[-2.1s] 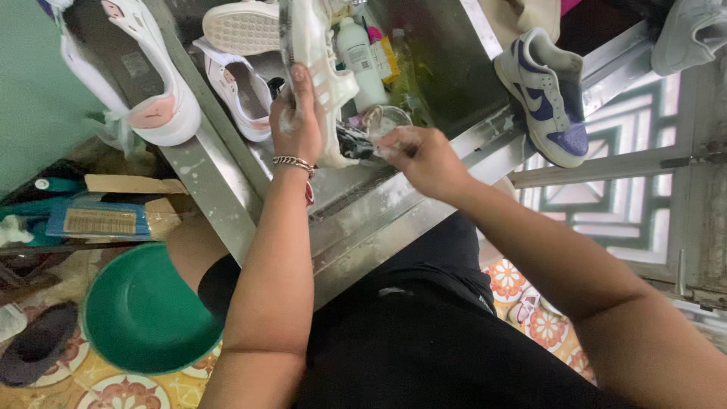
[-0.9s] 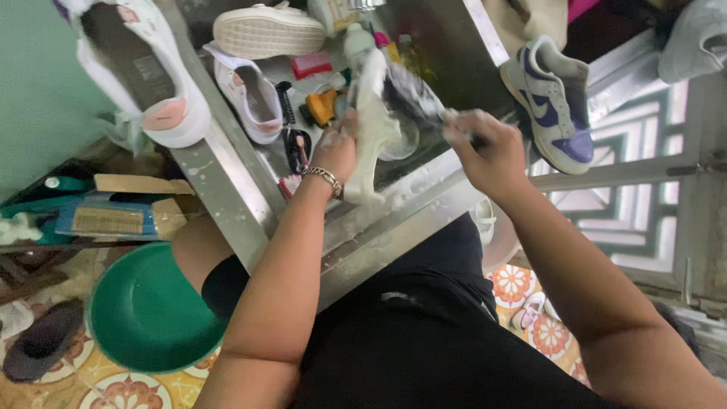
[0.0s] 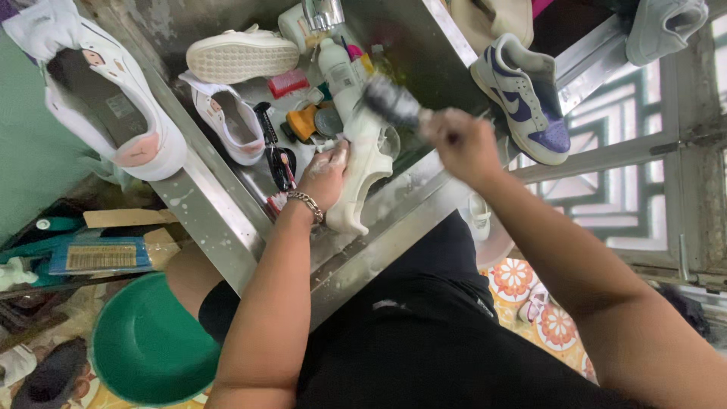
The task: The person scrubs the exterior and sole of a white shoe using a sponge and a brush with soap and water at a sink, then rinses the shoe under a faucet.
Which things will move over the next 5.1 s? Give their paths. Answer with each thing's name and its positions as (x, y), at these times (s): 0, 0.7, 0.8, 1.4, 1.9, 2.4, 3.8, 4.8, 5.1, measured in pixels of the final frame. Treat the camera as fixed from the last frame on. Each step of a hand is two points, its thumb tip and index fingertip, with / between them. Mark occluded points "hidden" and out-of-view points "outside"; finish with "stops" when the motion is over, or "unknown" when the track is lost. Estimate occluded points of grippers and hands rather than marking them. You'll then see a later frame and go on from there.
cream strap shoe with brown sole: (363, 168) (362, 206) (356, 204) (365, 197) (362, 194) (363, 195) (346, 206) (317, 156) (293, 123)
black scrubbing brush: (400, 106) (385, 103) (388, 110) (372, 119) (377, 185) (400, 141) (381, 161) (387, 127) (376, 125)
left hand: (347, 168)/(345, 145) (339, 207)/(338, 195) (322, 197)/(320, 199) (352, 193)/(349, 184) (323, 183)/(320, 170) (315, 180)/(323, 166) (255, 210)/(320, 199) (245, 182)/(301, 146) (244, 139)/(281, 108)
right hand: (419, 141)/(419, 147) (408, 138)/(401, 127) (400, 148)/(398, 134) (398, 153)/(386, 141) (405, 183)/(402, 176) (416, 167)/(415, 165) (406, 182)/(411, 187) (408, 129)/(419, 129) (330, 36)/(332, 24)

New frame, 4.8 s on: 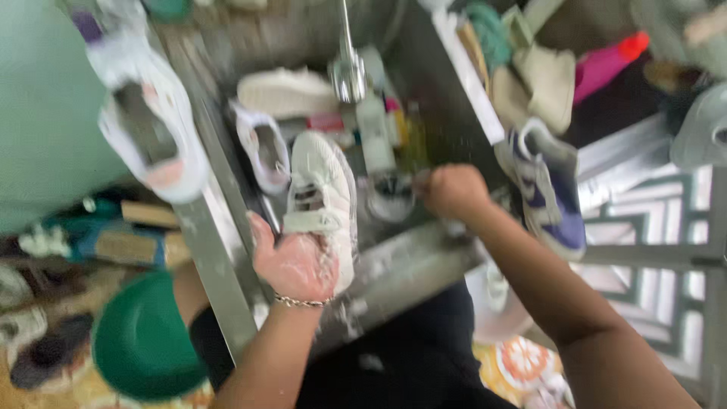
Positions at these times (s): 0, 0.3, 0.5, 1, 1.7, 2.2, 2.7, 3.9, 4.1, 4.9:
cream strap shoe with brown sole: (321, 204) (313, 167) (321, 154) (317, 161) (339, 161) (347, 161) (346, 164) (332, 255) (340, 259) (363, 288)
yellow sponge brush: (398, 127) (398, 127) (398, 127) (398, 127) (398, 127) (398, 127) (398, 127) (401, 123) (397, 120) (370, 255)
left hand: (250, 216)/(309, 192) (265, 174)/(307, 151) (274, 164)/(306, 137) (271, 140)/(294, 150) (338, 181)/(332, 167) (368, 185)/(369, 169) (368, 172)/(352, 175) (359, 246)/(309, 184) (361, 236)/(338, 199) (384, 215)/(367, 185)
right hand: (424, 190)/(434, 192) (366, 95)/(371, 84) outside (336, 99)/(340, 89) (376, 110)/(353, 133) (375, 115)/(362, 137) (371, 106)/(359, 133) (393, 131)/(410, 114) (385, 131)/(400, 113) (370, 211)/(377, 217)

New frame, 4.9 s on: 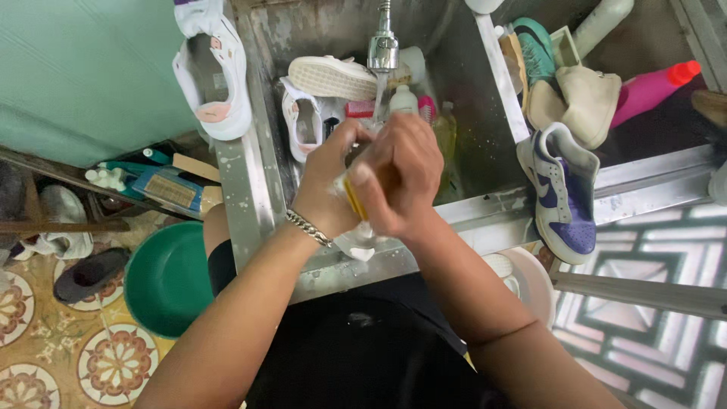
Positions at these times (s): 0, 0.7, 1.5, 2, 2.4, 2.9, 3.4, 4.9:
cream strap shoe with brown sole: (358, 233) (369, 207) (369, 210) (365, 210) (370, 199) (372, 198) (371, 199) (386, 165)
yellow sponge brush: (366, 193) (385, 169) (382, 183) (373, 198) (385, 173) (390, 165) (385, 175) hidden
left hand: (388, 169)/(378, 141) (390, 171)/(377, 151) (388, 181)/(374, 157) (390, 183)/(374, 154) (388, 186)/(372, 150) (389, 189)/(369, 160) (385, 189)/(364, 163) (406, 111)/(399, 115)
right hand: (371, 151)/(378, 163) (385, 146)/(400, 166) (383, 162)/(392, 179) (376, 171)/(385, 187) (388, 148)/(396, 169) (393, 143)/(400, 165) (392, 151)/(403, 172) (396, 95)/(389, 124)

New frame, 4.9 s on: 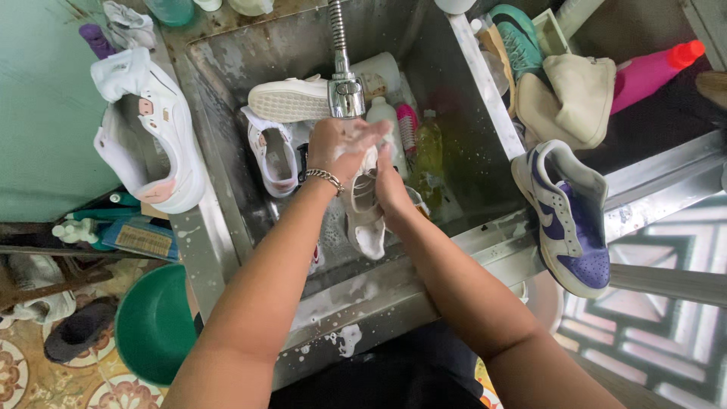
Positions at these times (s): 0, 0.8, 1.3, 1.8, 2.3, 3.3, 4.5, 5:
cream strap shoe with brown sole: (366, 204) (356, 184) (359, 160) (349, 141) (344, 127) (345, 182) (353, 172) (362, 145)
left hand: (380, 138)/(374, 142) (339, 115)/(363, 127) (342, 167)/(354, 176) (323, 145)/(332, 150) (336, 144)/(324, 125) (318, 138)/(327, 171) (302, 130)/(311, 119) (335, 149)/(341, 132)
right hand: (364, 136)/(363, 158) (369, 117)/(359, 151) (395, 112)/(363, 127) (383, 104)/(355, 114) (362, 89)/(342, 101) (383, 118)/(355, 118) (384, 127)/(342, 147) (402, 110)/(358, 119)

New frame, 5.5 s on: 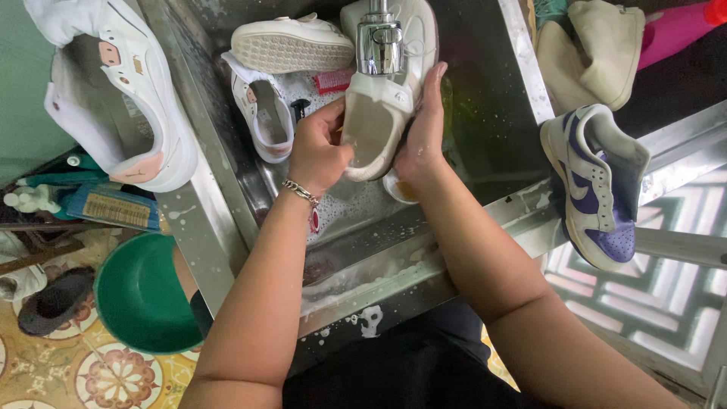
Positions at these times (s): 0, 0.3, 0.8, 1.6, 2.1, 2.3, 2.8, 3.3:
cream strap shoe with brown sole: (386, 100) (372, 112) (377, 107) (373, 125) (380, 157) (407, 110) (368, 178) (607, 179)
left hand: (352, 148)/(369, 104) (350, 136)/(352, 137) (348, 139)/(339, 147) (317, 94)/(313, 85) (355, 105)/(362, 112) (363, 110)/(367, 123) (351, 128)/(340, 115) (334, 150)/(335, 147)
right hand: (443, 65)/(397, 55) (423, 72)/(369, 77) (427, 68)/(378, 74) (411, 66)/(370, 94) (428, 126)/(380, 123) (448, 100)/(412, 88) (456, 200)/(406, 159) (518, 250)/(636, 227)

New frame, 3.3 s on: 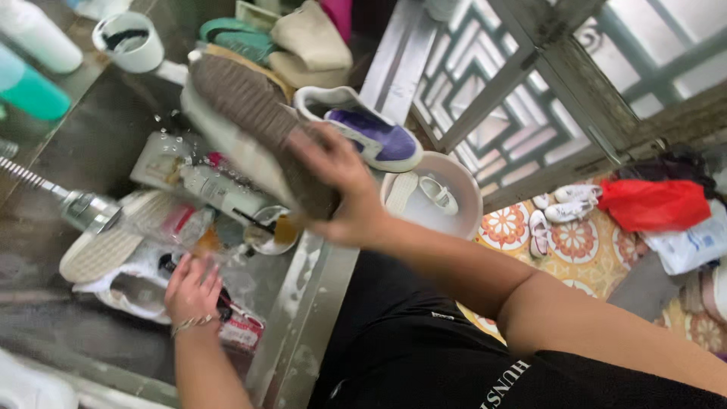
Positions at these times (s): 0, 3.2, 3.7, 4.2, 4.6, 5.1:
white sneaker with pink heel: (28, 389) (34, 336) (206, 219) (206, 170) (229, 177) (214, 159)
left hand: (187, 261)/(193, 255) (68, 402)/outside (206, 283)/(182, 297) (174, 227)/(164, 233) (158, 203)/(178, 234) (158, 204)/(168, 227)
right hand: (292, 217)/(298, 144) (323, 178)/(311, 180) (150, 264)/(173, 255) (149, 209)/(159, 203) (163, 198)/(175, 212) (141, 193)/(160, 186)

